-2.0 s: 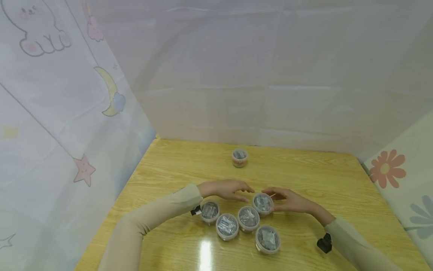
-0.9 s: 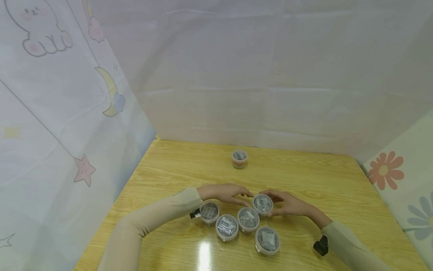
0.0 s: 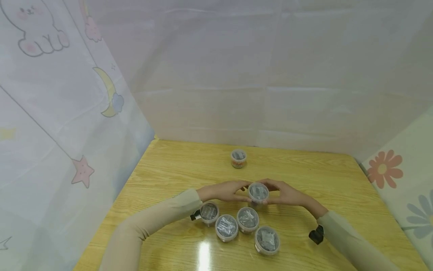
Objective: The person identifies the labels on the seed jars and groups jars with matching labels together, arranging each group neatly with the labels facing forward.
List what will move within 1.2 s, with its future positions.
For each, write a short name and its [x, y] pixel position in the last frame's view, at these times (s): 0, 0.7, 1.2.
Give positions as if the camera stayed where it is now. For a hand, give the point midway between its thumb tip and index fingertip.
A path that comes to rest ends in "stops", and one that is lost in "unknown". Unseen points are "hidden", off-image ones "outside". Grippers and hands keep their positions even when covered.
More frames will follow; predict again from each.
seed jar with purple label: [258, 194] [254, 191] [252, 188]
right hand: [265, 194] [261, 190] [260, 185]

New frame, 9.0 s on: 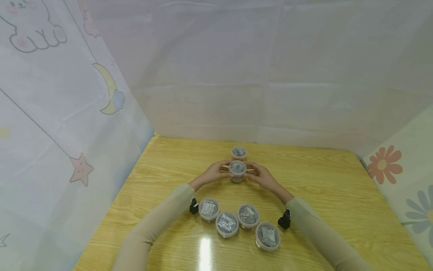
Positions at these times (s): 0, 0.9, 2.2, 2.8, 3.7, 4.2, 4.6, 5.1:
left hand: [239, 169] [238, 168] [237, 168] [232, 169] [226, 171] [225, 173] [224, 177] [223, 181]
right hand: [248, 169] [248, 169] [249, 169] [250, 168] [249, 168] [247, 170] [243, 175] [239, 183]

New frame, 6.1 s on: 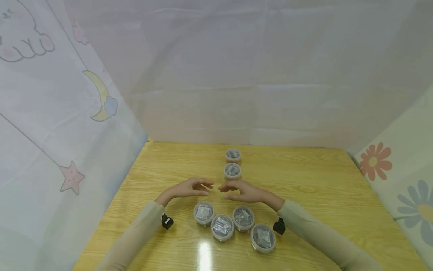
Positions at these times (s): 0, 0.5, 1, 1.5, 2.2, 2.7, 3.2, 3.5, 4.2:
seed jar with red label: [204, 214] [204, 214] [204, 214] [204, 214] [205, 214] [204, 214] [204, 213] [205, 210] [208, 206]
left hand: [215, 190] [213, 193] [211, 195] [209, 201] [209, 210] [207, 213] [207, 215] [208, 211] [211, 206]
right hand: [227, 195] [225, 196] [224, 198] [224, 202] [224, 209] [223, 210] [223, 210] [224, 208] [225, 204]

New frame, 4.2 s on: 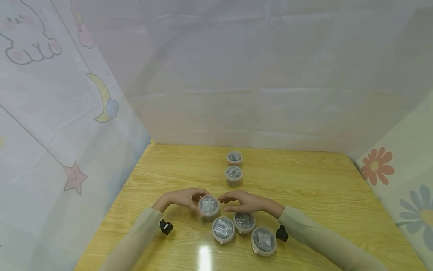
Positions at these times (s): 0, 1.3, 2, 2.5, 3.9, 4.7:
seed jar with red label: [209, 208] [219, 200] [224, 196] [227, 194] [232, 188] [231, 185]
left hand: [212, 208] [222, 200] [227, 196] [229, 195] [232, 187] [233, 184]
right hand: [226, 206] [228, 199] [232, 195] [235, 193] [241, 186] [241, 182]

